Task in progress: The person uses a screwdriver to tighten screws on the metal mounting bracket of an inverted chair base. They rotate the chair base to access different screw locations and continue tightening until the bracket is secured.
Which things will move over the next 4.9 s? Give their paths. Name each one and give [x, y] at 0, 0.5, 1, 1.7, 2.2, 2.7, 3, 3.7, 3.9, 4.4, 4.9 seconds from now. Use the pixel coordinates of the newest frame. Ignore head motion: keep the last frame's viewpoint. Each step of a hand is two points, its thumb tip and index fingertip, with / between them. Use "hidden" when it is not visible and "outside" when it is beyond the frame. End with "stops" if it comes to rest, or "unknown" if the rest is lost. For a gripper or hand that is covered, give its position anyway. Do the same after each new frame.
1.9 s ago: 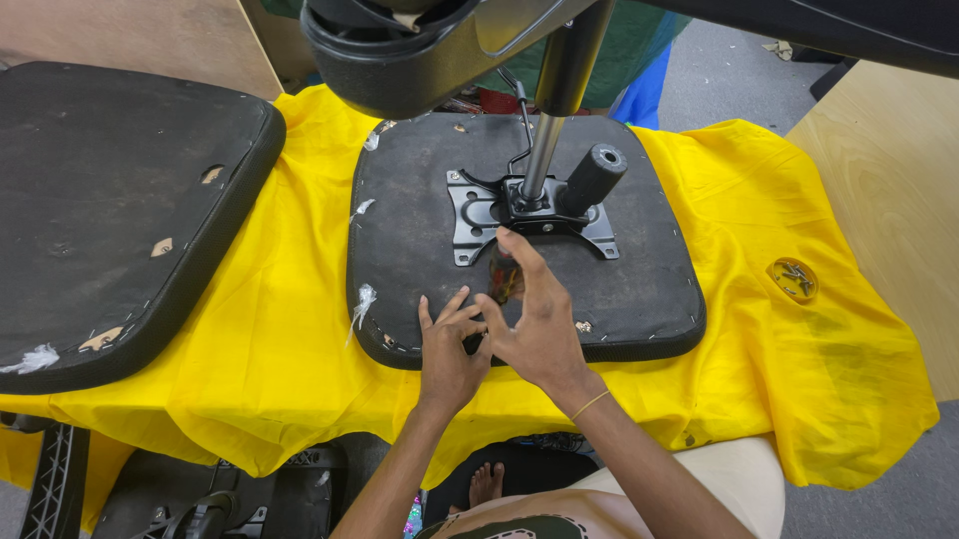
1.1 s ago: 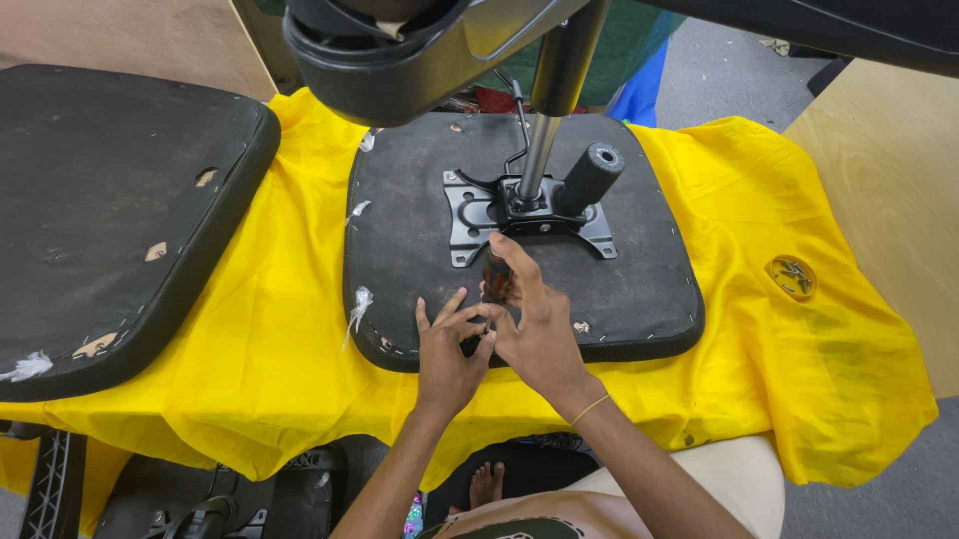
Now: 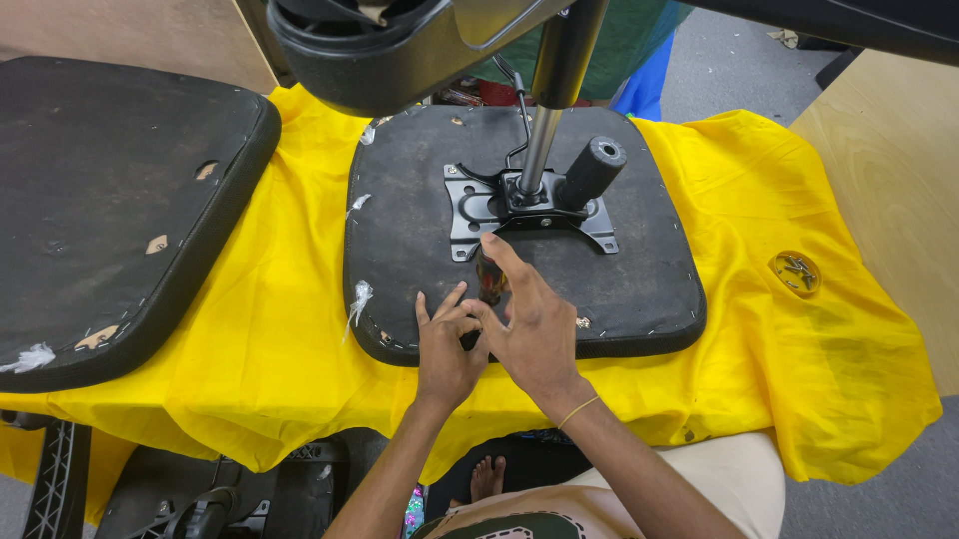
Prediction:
screwdriver with amber handle: [490, 281] [500, 278] [495, 280] [504, 278] [509, 279] [506, 274] [514, 278] [501, 277] [506, 279] [490, 280] [486, 287]
left hand: [488, 337]/[487, 339] [494, 334]/[490, 331] [496, 336]/[493, 333] [498, 331]/[492, 329] [497, 333]/[491, 326] [497, 332]/[491, 327] [495, 332]/[491, 325] [496, 333]/[489, 332] [497, 327]/[493, 317] [501, 323]/[504, 320] [504, 323]/[506, 321]
right hand: [463, 310]/[492, 242] [473, 307]/[506, 235] [487, 309]/[501, 237] [488, 300]/[514, 231] [480, 304]/[524, 229] [485, 301]/[518, 227] [487, 304]/[526, 234] [482, 303]/[508, 235] [486, 301]/[513, 236] [642, 304]/[647, 280] [799, 356]/[836, 311]

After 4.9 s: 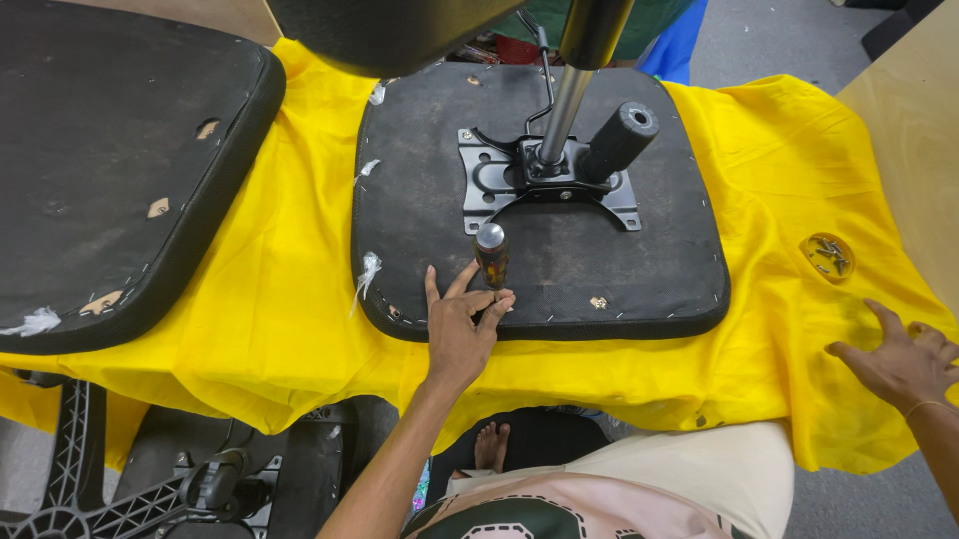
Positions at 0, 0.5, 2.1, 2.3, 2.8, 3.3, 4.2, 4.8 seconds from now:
screwdriver with amber handle: [493, 262] [494, 266] [496, 265] [499, 267] [496, 258] [512, 270] [511, 252] [513, 255]
right hand: [824, 342]/[870, 295] [814, 348]/[859, 303] [818, 347]/[896, 294] [821, 347]/[902, 295] [754, 272]/[774, 247] [506, 287]/[477, 240] [501, 269]/[500, 204] [498, 276]/[506, 202]

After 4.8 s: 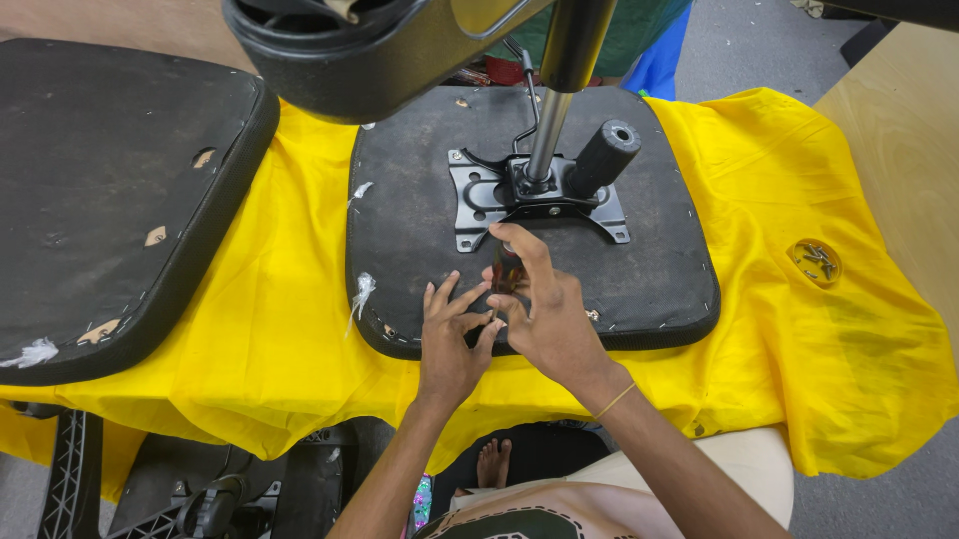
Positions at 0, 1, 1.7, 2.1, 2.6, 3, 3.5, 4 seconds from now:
screwdriver with amber handle: [505, 275] [495, 280] [493, 279] [491, 274] [490, 275] [489, 275] [482, 280] [497, 272]
right hand: [491, 296]/[498, 226] [476, 305]/[489, 242] [474, 304]/[487, 237] [476, 300]/[490, 233] [486, 302]/[484, 234] [474, 300]/[485, 233] [478, 306]/[477, 240] [471, 299]/[500, 234]

